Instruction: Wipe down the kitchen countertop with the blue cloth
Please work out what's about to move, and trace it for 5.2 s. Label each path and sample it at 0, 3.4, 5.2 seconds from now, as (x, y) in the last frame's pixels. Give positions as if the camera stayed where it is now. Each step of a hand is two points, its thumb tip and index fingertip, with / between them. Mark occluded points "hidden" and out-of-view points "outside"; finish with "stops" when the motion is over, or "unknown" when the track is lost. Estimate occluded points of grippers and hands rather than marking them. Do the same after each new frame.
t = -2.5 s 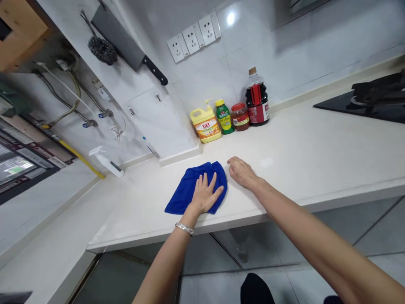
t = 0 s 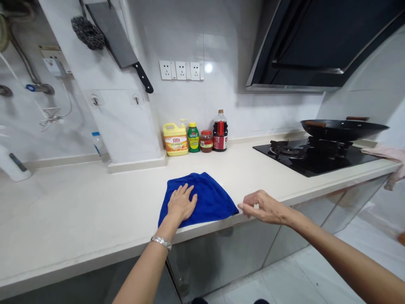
blue cloth: (197, 199) (272, 172) (215, 174)
right hand: (237, 202)/(245, 214) (273, 169)/(272, 165) (207, 172)/(212, 166)

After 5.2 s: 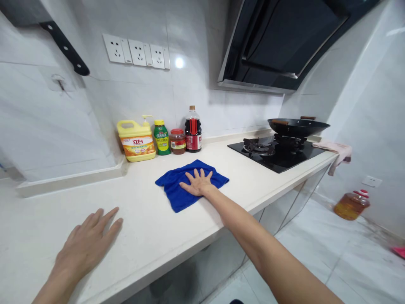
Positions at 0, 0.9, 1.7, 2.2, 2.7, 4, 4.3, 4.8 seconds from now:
blue cloth: (190, 183) (233, 159) (245, 177) (230, 190) (171, 208) (194, 204) stops
right hand: (179, 182)/(186, 173) (226, 158)/(229, 154) (237, 178)/(241, 170) (215, 196)/(222, 182) (152, 216)/(168, 194) (197, 186)/(194, 179) (198, 187)/(195, 177) (199, 192)/(199, 181)

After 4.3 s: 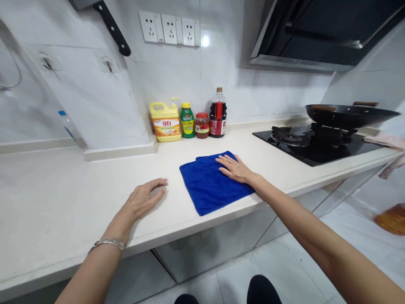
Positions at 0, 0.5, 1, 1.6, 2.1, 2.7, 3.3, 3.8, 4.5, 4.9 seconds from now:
blue cloth: (215, 182) (214, 180) (217, 179) (206, 191) (192, 179) (189, 163) (189, 153) (189, 149) (202, 164) (208, 177)
left hand: (167, 189)/(168, 185) (169, 191)/(168, 184) (217, 185)/(206, 172) (200, 200)/(194, 185) (187, 182)/(182, 173) (187, 163)/(182, 157) (186, 153)/(182, 149) (187, 149)/(183, 145) (199, 165)/(192, 159) (206, 181)/(198, 172)

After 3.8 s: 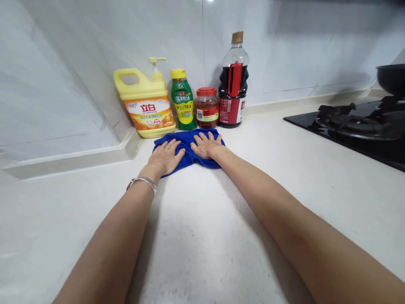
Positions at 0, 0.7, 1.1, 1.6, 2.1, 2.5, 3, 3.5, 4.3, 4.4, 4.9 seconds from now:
blue cloth: (188, 149) (208, 181) (221, 219) (228, 256) (227, 228) (199, 230) (118, 227) (118, 201) (120, 226) (127, 232) (179, 242)
left hand: (184, 149)/(179, 143) (203, 188)/(192, 171) (219, 243)/(201, 204) outside/(203, 233) (221, 250)/(207, 206) (182, 257)/(179, 211) (89, 246)/(103, 210) (97, 209)/(103, 188) (97, 248)/(103, 214) (102, 262)/(108, 221) unknown
right hand: (191, 144)/(195, 136) (216, 181)/(219, 163) (233, 219)/(232, 187) (243, 238)/(238, 198) (242, 221)/(236, 190) (210, 216)/(220, 188) (122, 217)/(148, 188) (120, 191)/(140, 171) (129, 213)/(144, 186) (136, 220)/(150, 190) (193, 231)/(188, 200)

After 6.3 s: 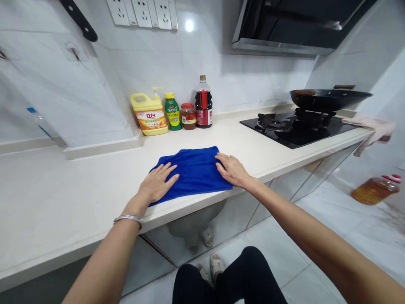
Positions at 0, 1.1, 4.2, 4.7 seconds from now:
blue cloth: (192, 173) (151, 174) (67, 177) (136, 163)
left hand: (178, 175)/(176, 166) (174, 169)/(173, 162) (91, 164)/(87, 161) (165, 159)/(161, 153)
right hand: (217, 165)/(214, 158) (236, 178)/(230, 173) (242, 184)/(235, 181) (238, 183)/(231, 177)

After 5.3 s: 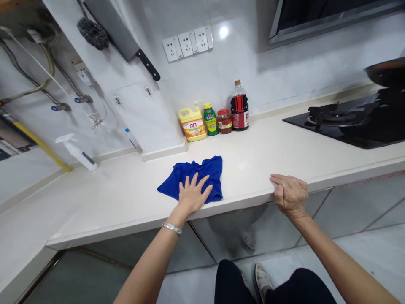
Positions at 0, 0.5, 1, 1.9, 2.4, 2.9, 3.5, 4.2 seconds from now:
blue cloth: (194, 179) (146, 196) (105, 207) (234, 180) (192, 181) (129, 197) (161, 197) (220, 168)
left hand: (212, 186)/(207, 176) (149, 202)/(151, 194) (123, 203)/(116, 201) (271, 189)/(257, 171) (201, 184)/(203, 176) (142, 192)/(141, 186) (193, 194)/(187, 182) (250, 169)/(243, 159)

